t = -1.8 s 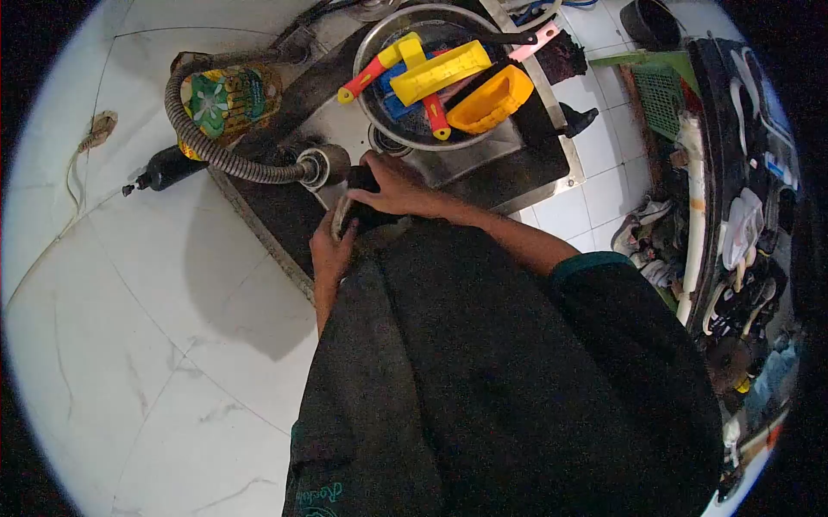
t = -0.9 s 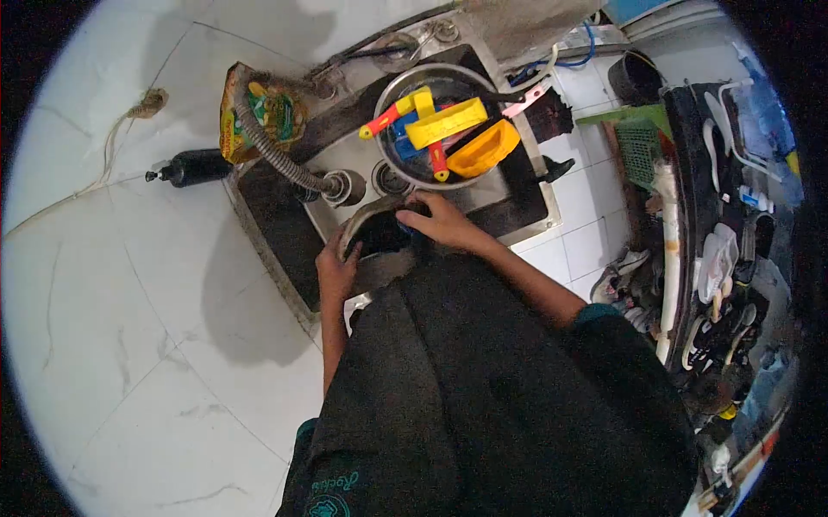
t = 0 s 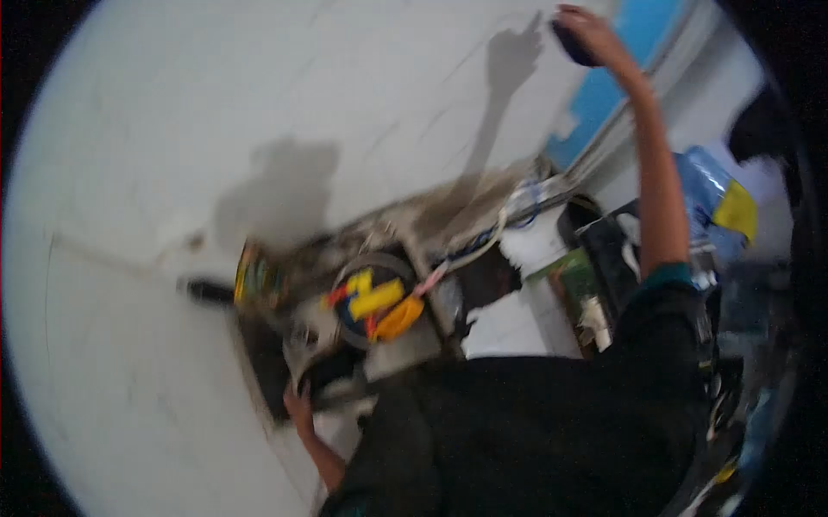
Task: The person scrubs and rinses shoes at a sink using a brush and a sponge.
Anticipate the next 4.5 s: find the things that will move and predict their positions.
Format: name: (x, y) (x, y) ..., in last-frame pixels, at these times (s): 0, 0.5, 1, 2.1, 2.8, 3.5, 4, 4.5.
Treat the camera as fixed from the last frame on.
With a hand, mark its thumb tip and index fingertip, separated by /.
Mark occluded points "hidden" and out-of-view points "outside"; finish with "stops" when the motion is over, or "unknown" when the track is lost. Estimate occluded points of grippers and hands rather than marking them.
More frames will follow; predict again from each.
black sneaker with white sole: (326, 372) (284, 385) (276, 381) (296, 374) (307, 377) stops
black scrub brush with blue bristles: (574, 41) (346, 387) (301, 398) (306, 378) (328, 375) (325, 376) (339, 370) (323, 362)
left hand: (308, 384)/(298, 377) (283, 424)/(271, 417) (288, 425)/(267, 412) (316, 385)/(284, 377) (322, 392)/(293, 364) (325, 390)/(293, 369) (328, 393)/(295, 372) (322, 385)/(291, 365)
right hand: (557, 21)/(554, 12) (326, 378)/(311, 378) (284, 391)/(270, 389) (294, 372)/(310, 368) (321, 374)/(329, 366) (319, 381)/(325, 370) (329, 373)/(336, 364) (320, 342)/(325, 347)

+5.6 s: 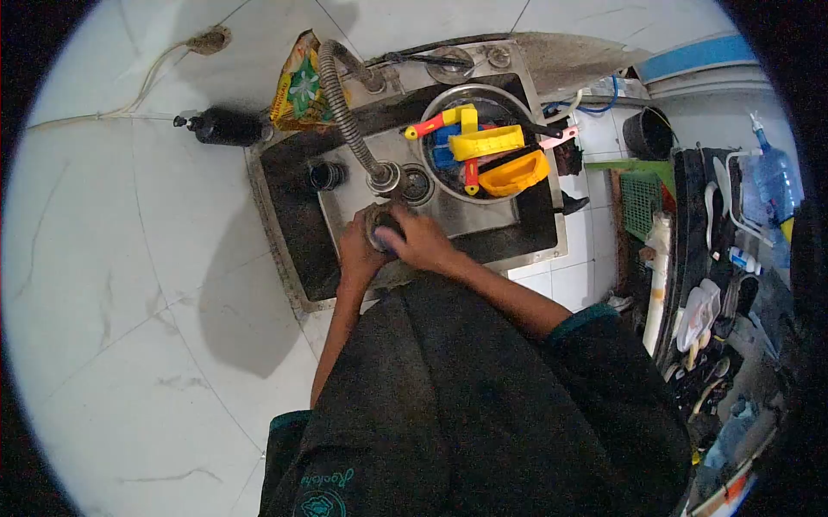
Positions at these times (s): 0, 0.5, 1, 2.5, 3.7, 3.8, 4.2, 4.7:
black sneaker with white sole: (375, 229) (380, 234) (376, 238) (401, 237) (384, 228) (382, 229) (379, 221) (377, 231)
black scrub brush with blue bristles: (388, 229) (395, 216) (394, 216) (406, 213) (383, 204) (384, 210) (409, 237) (406, 237)
left hand: (399, 246)/(372, 205) (392, 252)/(361, 214) (388, 241)/(364, 208) (416, 252)/(394, 212) (399, 228)/(366, 206) (399, 228)/(365, 203) (390, 231)/(354, 208) (378, 257)/(362, 206)
right hand: (380, 227)/(389, 200) (386, 219)/(399, 206) (390, 209)/(405, 205) (406, 215)/(419, 191) (383, 216)/(391, 193) (385, 221)/(393, 199) (400, 237)/(404, 208) (396, 246)/(400, 216)

